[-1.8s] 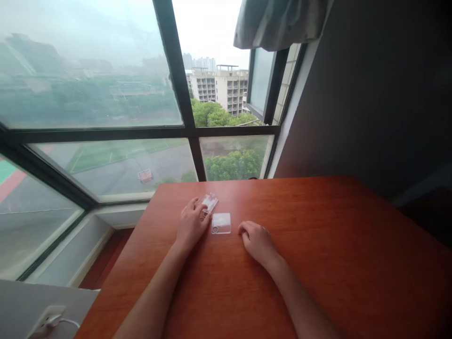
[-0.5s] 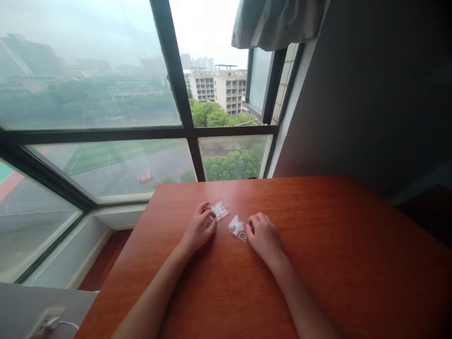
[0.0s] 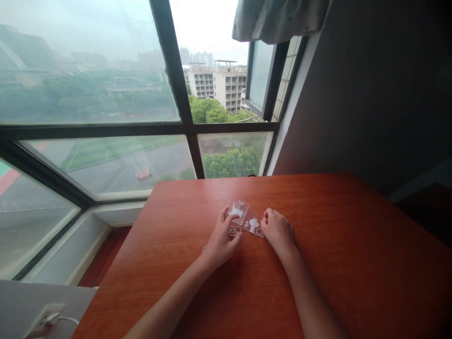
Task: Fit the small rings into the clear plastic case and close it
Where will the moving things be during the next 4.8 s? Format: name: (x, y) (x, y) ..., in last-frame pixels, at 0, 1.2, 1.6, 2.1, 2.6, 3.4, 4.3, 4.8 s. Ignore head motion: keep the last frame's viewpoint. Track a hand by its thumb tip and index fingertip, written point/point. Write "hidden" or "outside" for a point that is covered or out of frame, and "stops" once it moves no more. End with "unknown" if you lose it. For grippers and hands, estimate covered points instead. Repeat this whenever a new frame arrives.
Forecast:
clear plastic case: (238, 213) (220, 214) (220, 214) (220, 214) (221, 214) (227, 215) stops
clear plastic lid: (254, 224) (241, 215) (249, 211) (251, 215) (245, 221) (243, 212) (244, 217) (244, 216)
pile of small rings: (233, 232) (225, 241) (227, 240) stops
left hand: (237, 232)/(239, 219) (208, 220)/(205, 216) (213, 246)/(214, 246) (224, 234)/(225, 236) (217, 226)/(216, 226) (219, 223)/(222, 219) (220, 229)/(219, 233) (218, 252)/(221, 240)
right hand: (266, 218)/(265, 219) (250, 221)/(249, 220) (260, 215)/(260, 213) (262, 216)/(263, 219) (258, 221)/(258, 225) (255, 219)/(250, 216) (253, 223)/(250, 226) (239, 242)/(234, 235)

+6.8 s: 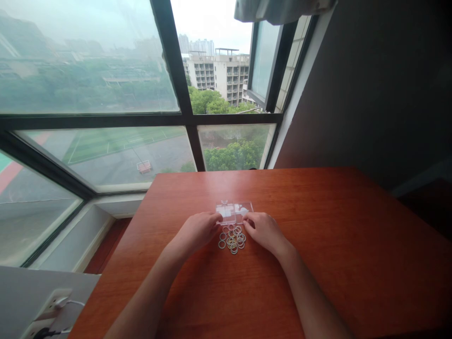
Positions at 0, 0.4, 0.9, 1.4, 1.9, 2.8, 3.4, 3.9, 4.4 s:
left hand: (217, 225)/(218, 228) (217, 226)/(217, 224) (230, 242)/(232, 242) (224, 231)/(225, 232) (221, 229)/(220, 233) (221, 230)/(220, 234) (226, 225)/(227, 228) (232, 224)/(235, 225) (219, 210)/(220, 211)
right hand: (247, 222)/(245, 227) (244, 231)/(243, 233) (248, 236)/(246, 239) (247, 234)/(245, 236) (245, 240)/(243, 242) (244, 248)/(238, 247) (241, 231)/(239, 231) (237, 225)/(239, 226) (238, 229)/(235, 230)

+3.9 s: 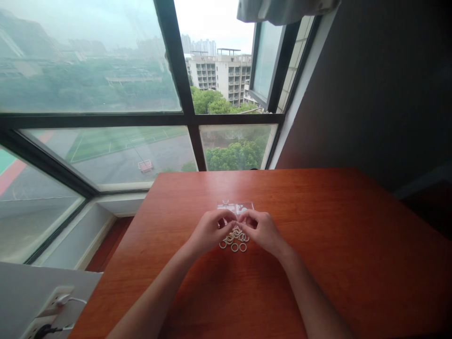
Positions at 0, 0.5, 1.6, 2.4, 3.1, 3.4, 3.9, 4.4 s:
small pale ring: (243, 247) (243, 247) (241, 248) (240, 223) hidden hidden hidden hidden
left hand: (234, 224)/(237, 225) (221, 210)/(222, 211) (220, 210)/(221, 213) (226, 211)/(228, 211) (221, 209)/(223, 209) stops
right hand: (239, 225)/(240, 226) (239, 229)/(237, 229) (243, 244)/(240, 248) (243, 224)/(240, 226) (244, 225)/(242, 227) (241, 228)/(241, 231) stops

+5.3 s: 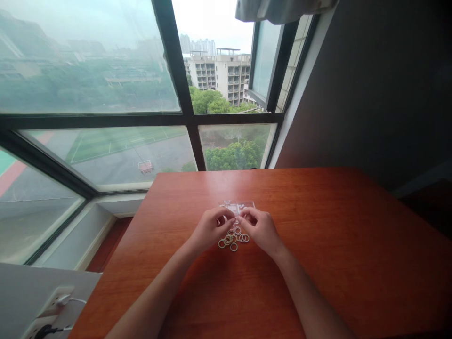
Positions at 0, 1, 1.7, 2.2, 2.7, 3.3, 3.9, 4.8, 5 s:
left hand: (235, 220)/(234, 224) (218, 207)/(220, 208) (237, 222)/(236, 225) (224, 211)/(224, 214) (219, 209)/(220, 211) (222, 211)/(223, 212) (235, 219)/(235, 222) (221, 208)/(221, 210) (220, 208)/(222, 207)
right hand: (239, 218)/(240, 221) (242, 229)/(242, 231) (241, 220)/(242, 225) (243, 228)/(242, 232) (245, 236)/(245, 238) (243, 224)/(243, 227) (240, 220)/(239, 221) (230, 237)/(231, 238) (229, 239)/(229, 239)

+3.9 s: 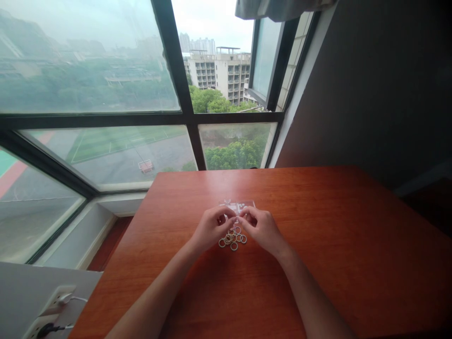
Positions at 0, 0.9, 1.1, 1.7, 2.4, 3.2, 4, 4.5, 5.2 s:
left hand: (236, 219)/(235, 221) (221, 208)/(222, 209) (220, 208)/(222, 207) (227, 212)/(228, 214) (230, 218)/(231, 218) (231, 217)/(233, 217) (217, 207)/(221, 208) (217, 208)/(220, 207) (219, 213)/(225, 211)
right hand: (241, 219)/(240, 221) (230, 236)/(231, 237) (229, 238)/(229, 238) (237, 221)/(237, 223) (240, 220)/(237, 220) (241, 219)/(238, 219) (239, 219)/(236, 218) (242, 217)/(239, 217) (240, 220)/(237, 221)

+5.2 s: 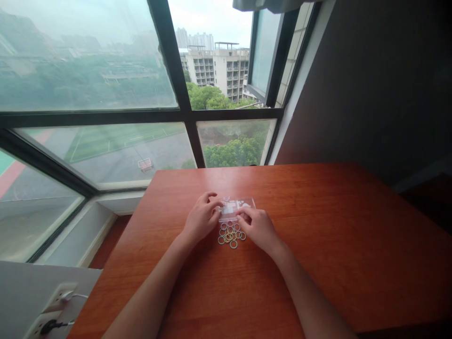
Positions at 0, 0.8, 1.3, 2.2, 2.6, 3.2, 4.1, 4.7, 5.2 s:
left hand: (218, 211)/(224, 208) (214, 209)/(222, 208) (228, 216)/(231, 217) (222, 204)/(225, 202) (218, 209)/(222, 208) (220, 213)/(224, 213) stops
right hand: (239, 217)/(236, 218) (239, 226)/(236, 229) (239, 216)/(235, 216) (232, 228)/(229, 229) (235, 231)/(231, 234) (231, 226)/(230, 228) (230, 231)/(231, 236) (231, 231)/(231, 232) (233, 222)/(232, 223)

